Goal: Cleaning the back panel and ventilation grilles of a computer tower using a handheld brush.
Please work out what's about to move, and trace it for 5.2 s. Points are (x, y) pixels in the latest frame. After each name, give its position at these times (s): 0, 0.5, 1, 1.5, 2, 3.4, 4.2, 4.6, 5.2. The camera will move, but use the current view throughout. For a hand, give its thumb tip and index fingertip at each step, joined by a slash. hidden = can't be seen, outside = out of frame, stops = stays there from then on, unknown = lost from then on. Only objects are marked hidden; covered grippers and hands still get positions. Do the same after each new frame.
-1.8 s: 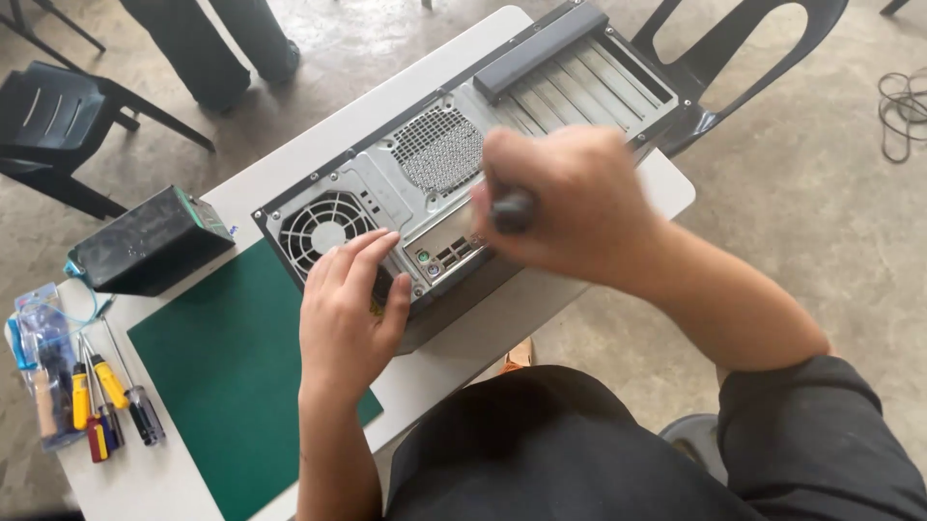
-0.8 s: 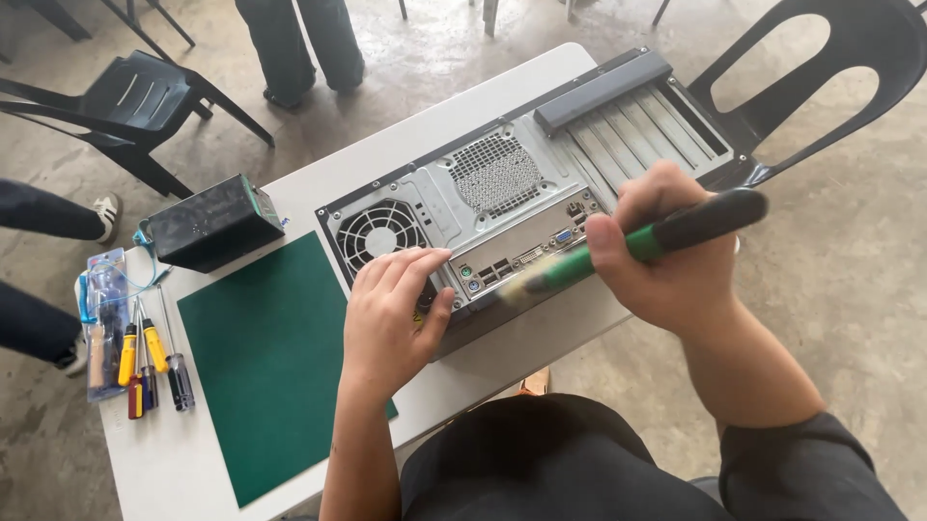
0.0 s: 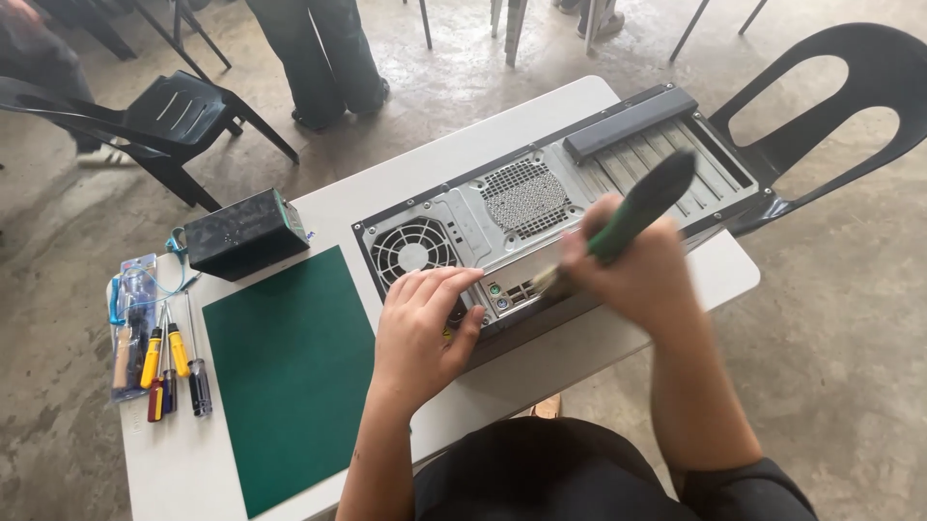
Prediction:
green and black handled brush: (611, 239) (571, 271) (530, 335) (546, 282) (567, 280) (616, 203) (556, 195) (542, 216) (498, 249)
left hand: (481, 310)/(482, 274) (477, 308)/(480, 274) (472, 302)/(478, 274) (472, 306)/(480, 277) (425, 290)/(432, 279) (476, 318)/(482, 301) (475, 316)/(481, 301) (470, 318)/(479, 303) (470, 324)/(477, 308)
right hand: (563, 250)/(583, 246) (520, 275)/(508, 271) (487, 343)/(488, 331) (514, 276)/(521, 256) (551, 263)/(551, 256) (590, 244)/(582, 227) (537, 251)/(553, 254) (535, 258)/(553, 247) (505, 282)/(539, 245)

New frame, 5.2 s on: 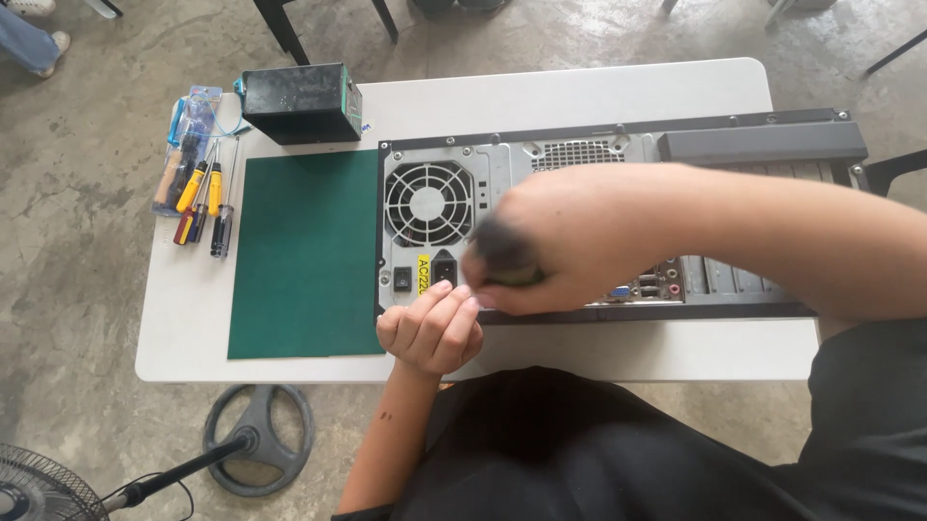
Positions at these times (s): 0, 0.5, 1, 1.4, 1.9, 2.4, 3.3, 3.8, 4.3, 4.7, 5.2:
green and black handled brush: (510, 265) (533, 294) (515, 317) (534, 309) (528, 328) (531, 313) (555, 294) (535, 305) (534, 287) (537, 306) (562, 316)
left hand: (455, 319)/(471, 305) (466, 328)/(467, 318) (479, 326)/(468, 313) (460, 323)/(466, 320) (487, 329)/(478, 303) (484, 324)/(475, 303) (469, 322)/(474, 308) (465, 321)/(479, 305) (473, 324)/(486, 307) (478, 328)/(479, 314) (470, 325)/(479, 303)
right hand: (500, 305)/(558, 281) (532, 322)/(572, 295) (506, 337)/(527, 319) (531, 330)/(590, 297) (532, 349)/(559, 330) (539, 334)/(559, 311) (556, 323)/(597, 285) (514, 342)/(533, 320) (521, 320)/(548, 295) (532, 335)/(562, 301) (552, 344)/(558, 316)

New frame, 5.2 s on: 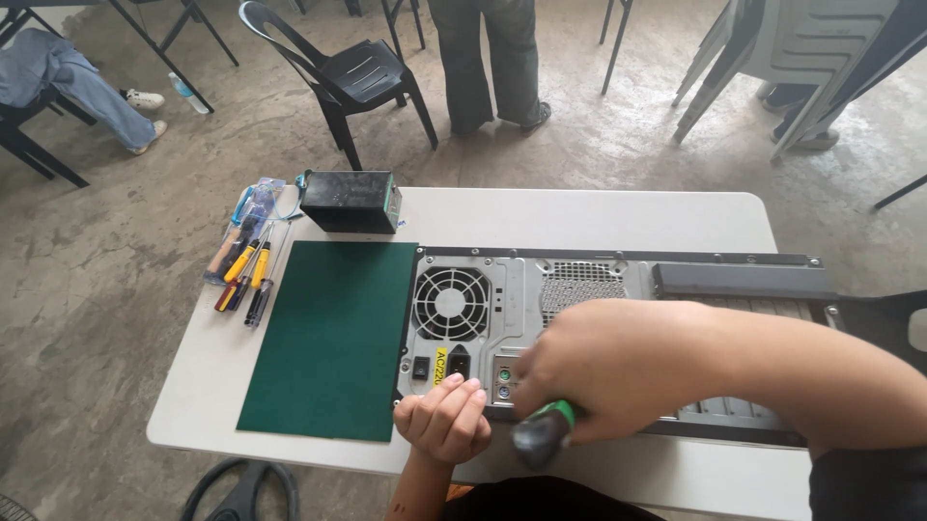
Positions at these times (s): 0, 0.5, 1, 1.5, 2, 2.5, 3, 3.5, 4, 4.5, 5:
green and black handled brush: (553, 415) (528, 406) (534, 403) (546, 404) (535, 406) (529, 400) (555, 413) (529, 402) (566, 417) (543, 381) (607, 396)
right hand: (542, 442)/(550, 414) (535, 424)/(512, 409) (542, 422)/(548, 410) (561, 426)/(566, 404) (543, 418)/(531, 413) (551, 425)/(569, 397) (565, 432)/(555, 423) (538, 432)/(533, 422) (581, 441)/(574, 436) (522, 389)/(508, 390) (610, 412)/(598, 407)

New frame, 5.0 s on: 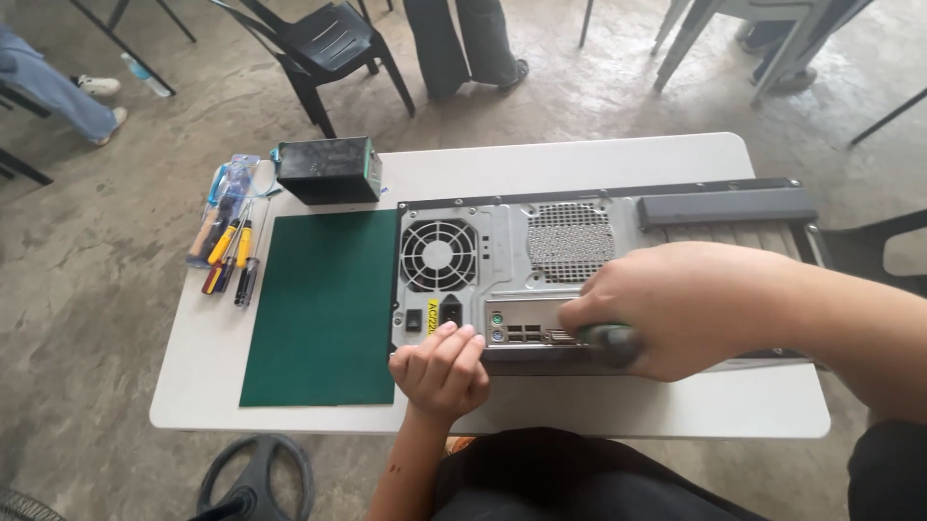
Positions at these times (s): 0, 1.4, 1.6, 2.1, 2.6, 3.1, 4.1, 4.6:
green and black handled brush: (603, 337) (622, 347) (656, 324) (619, 294) (614, 288) (589, 302) (617, 292) (644, 270)
left hand: (467, 360)/(481, 343) (558, 418)/(571, 410) (531, 387)/(540, 374) (519, 343)/(524, 325) (536, 348)/(526, 305) (537, 356)/(515, 312) (535, 352)/(514, 320) (559, 337)/(551, 315)
right hand: (606, 352)/(595, 350) (633, 367)/(612, 352) (607, 340)/(582, 335) (598, 331)/(591, 327) (603, 328)/(622, 319) (597, 335)/(612, 321) (604, 327)/(590, 322) (618, 308)/(599, 303)

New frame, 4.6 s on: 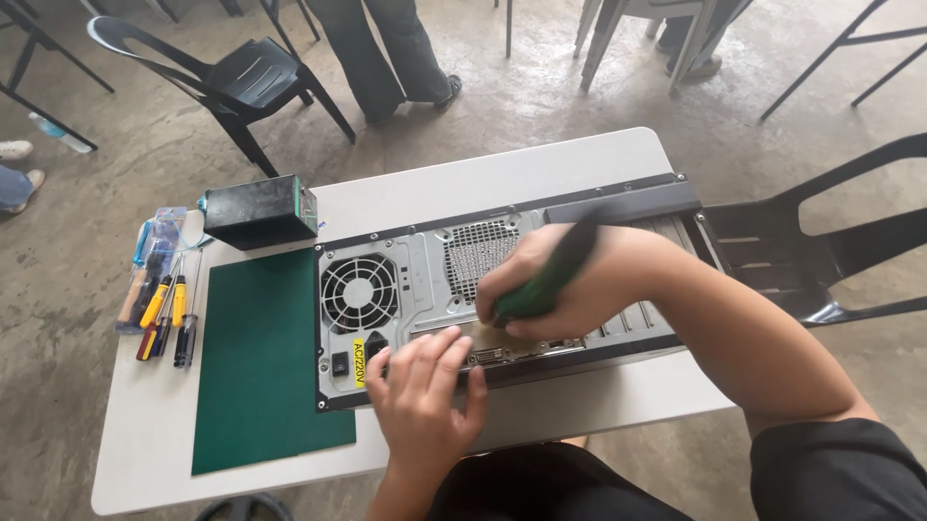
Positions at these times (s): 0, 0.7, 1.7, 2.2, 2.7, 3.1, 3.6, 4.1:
green and black handled brush: (536, 292) (496, 333) (514, 304) (515, 311) (526, 312) (573, 276) (516, 300) (512, 310)
left hand: (477, 364)/(469, 343) (486, 389)/(480, 371) stops
right hand: (516, 334)/(501, 330) (499, 353)/(474, 352) (499, 341)/(483, 339) (495, 350)/(477, 340) (502, 355)/(490, 347) (524, 336)/(501, 325) (487, 348)/(460, 335) (486, 352)/(457, 333)

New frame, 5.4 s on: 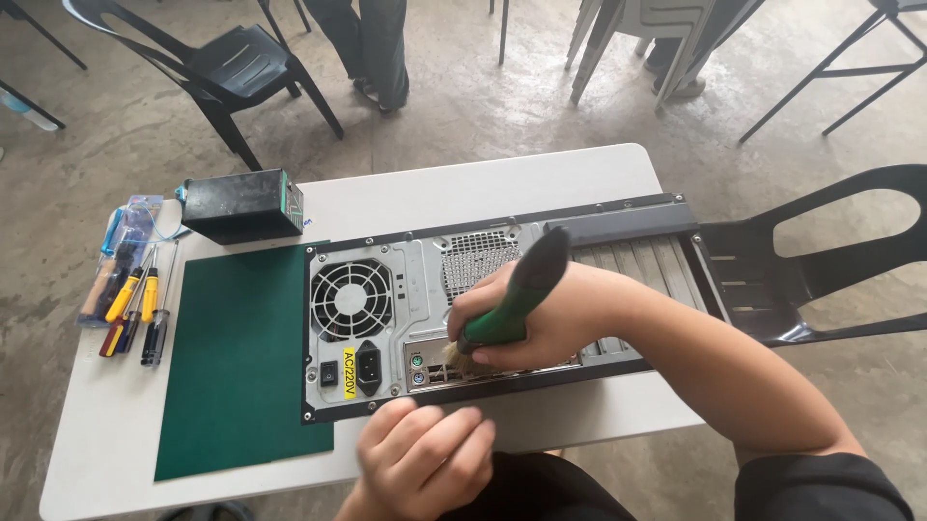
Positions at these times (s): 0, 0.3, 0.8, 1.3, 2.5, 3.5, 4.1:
green and black handled brush: (504, 318) (497, 322) (492, 327) (509, 329) (489, 338) (531, 320) (519, 290)
left hand: (478, 448)/(487, 426) (474, 415)/(475, 395) (467, 398)/(470, 376) (430, 365)/(436, 341) (431, 372)/(435, 330) (435, 357)/(431, 326) (445, 434)/(459, 420)
right hand: (476, 361)/(462, 345) (478, 366)/(463, 346) (470, 370)/(450, 353) (495, 367)/(482, 359) (477, 388)/(449, 369) (541, 362)/(527, 362) (522, 348)/(501, 345)

